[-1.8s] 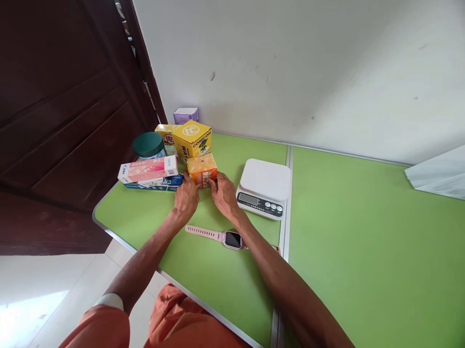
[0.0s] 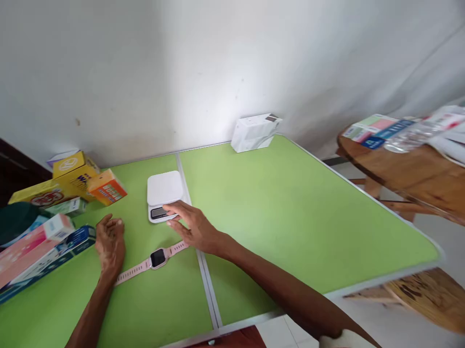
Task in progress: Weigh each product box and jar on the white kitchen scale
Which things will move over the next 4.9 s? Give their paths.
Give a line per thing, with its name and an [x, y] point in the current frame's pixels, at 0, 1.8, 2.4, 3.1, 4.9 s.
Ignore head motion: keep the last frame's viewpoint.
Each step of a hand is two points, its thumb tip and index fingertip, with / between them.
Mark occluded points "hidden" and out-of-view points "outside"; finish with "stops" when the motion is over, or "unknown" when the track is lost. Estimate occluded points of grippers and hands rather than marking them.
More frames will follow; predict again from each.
large white product box: [255, 132] [253, 141] [246, 188] [156, 177] [155, 179]
left hand: [121, 220]/[113, 215] [250, 160]/[229, 146] [230, 214]/[215, 194] [153, 195]/[141, 189] [141, 200]/[135, 189]
right hand: [168, 221]/[159, 210] [280, 138]/[268, 153] [274, 193]/[262, 203] [179, 178]/[176, 180] [186, 181]/[178, 182]

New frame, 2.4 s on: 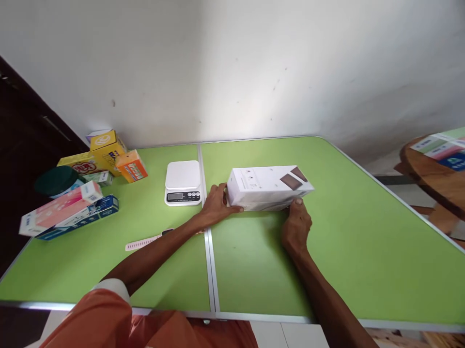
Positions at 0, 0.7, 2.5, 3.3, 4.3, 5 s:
large white product box: [267, 188] [178, 162] [177, 164] [176, 164] [181, 167] [123, 197]
left hand: [244, 211]/[231, 188] [171, 178]/[160, 171] [160, 181]/[155, 171] [162, 182]/[156, 173] [170, 185]/[160, 175] [117, 226]/[106, 216]
right hand: [299, 198]/[283, 207] [198, 165]/[194, 167] [204, 170]/[196, 171] [203, 170]/[196, 174] [194, 177]/[193, 177] [147, 207]/[148, 202]

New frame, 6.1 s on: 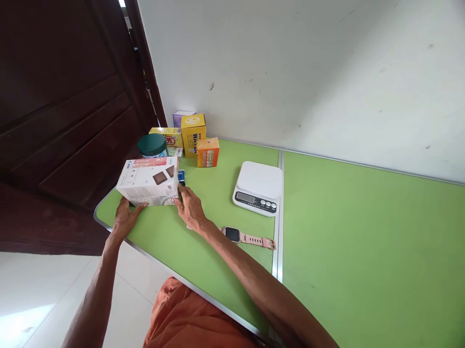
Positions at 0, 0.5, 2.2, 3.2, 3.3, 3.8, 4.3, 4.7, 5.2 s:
small orange box: [208, 153] [208, 153] [206, 143] [275, 161] [275, 161] [274, 166] stops
left hand: [146, 202]/[136, 194] [142, 211]/[122, 203] unknown
right hand: [174, 198]/[173, 186] [186, 210]/[182, 197] [204, 145]/[210, 144] [274, 165]/[270, 164] [274, 164]/[270, 164] [309, 178]/[290, 178] [305, 180]/[287, 186] stops

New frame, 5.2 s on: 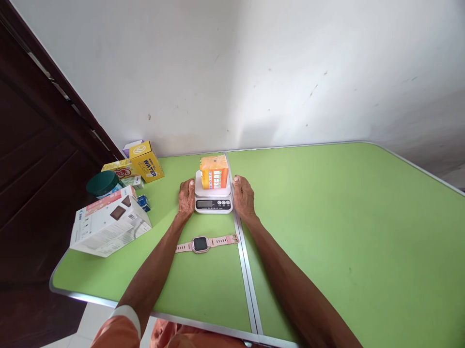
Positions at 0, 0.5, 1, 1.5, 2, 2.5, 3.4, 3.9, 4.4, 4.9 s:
small orange box: [214, 172] [214, 172] [214, 172] [215, 169] [239, 155] [341, 190] [354, 172] [349, 145] [328, 150] [328, 150]
left hand: [191, 182]/[197, 183] [192, 182]/[198, 182] [197, 182]/[194, 178] [216, 183]/[205, 168] [237, 171]/[226, 157] [317, 204]/[312, 179] [331, 194]/[321, 171] [340, 188]/[321, 166] [340, 227]/[319, 197] [194, 218]/[192, 199]
right hand: [237, 178]/[232, 184] [237, 178]/[232, 184] [236, 177]/[231, 178] [212, 175]/[218, 158] [238, 163]/[245, 146] [333, 196]/[343, 178] [334, 177]/[349, 166] [328, 146]/[346, 146] [316, 170]/[326, 176] [188, 198]/[188, 193]

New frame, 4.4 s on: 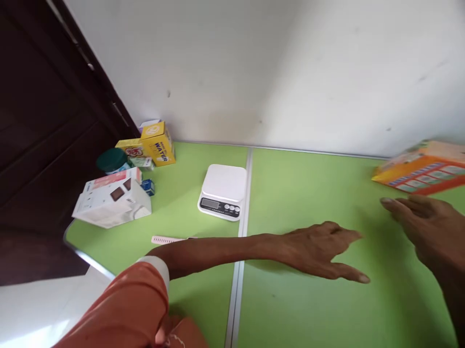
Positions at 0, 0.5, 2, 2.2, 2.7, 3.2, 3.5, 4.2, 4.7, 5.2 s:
large white product box: [113, 201] [113, 201] [214, 172] [231, 173] stops
left hand: [382, 287]/[364, 233] [185, 220]/[189, 198] [181, 173]/[187, 156] [205, 167]/[207, 155] [200, 180]/[198, 159] [196, 179]/[201, 167] [199, 179]/[203, 170] [201, 179]/[204, 171] [203, 180]/[205, 172] [208, 182]/[206, 173]
right hand: [375, 195]/[389, 206] [183, 197]/[188, 189] [220, 190]/[238, 167] [235, 188]/[254, 171] [248, 189]/[256, 176] [251, 191]/[249, 186] stops

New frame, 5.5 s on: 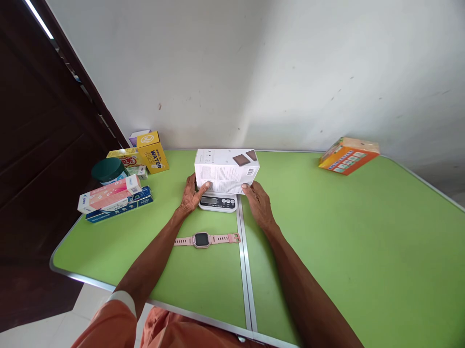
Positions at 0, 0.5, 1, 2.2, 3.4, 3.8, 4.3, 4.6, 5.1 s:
large white product box: [226, 171] [226, 171] [223, 167] [415, 191] [307, 180] stops
pink toothpaste box: [110, 193] [110, 193] [110, 193] [110, 193] [110, 193] [110, 193] [120, 194] [118, 196] [208, 177]
left hand: [208, 182]/[203, 174] [209, 182]/[203, 175] [212, 182]/[200, 174] [352, 208]/[339, 184] [289, 226]/[292, 221] [169, 208]/[170, 203] [95, 198]/[93, 195] [106, 204]/[92, 201] [195, 184]/[183, 171]
right hand: [244, 183]/[239, 181] [243, 183]/[239, 180] [236, 182]/[240, 172] [413, 208]/[419, 209] [288, 204]/[287, 204] [178, 209]/[180, 203] [121, 195]/[135, 172] [123, 195]/[134, 175] [217, 185]/[229, 164]

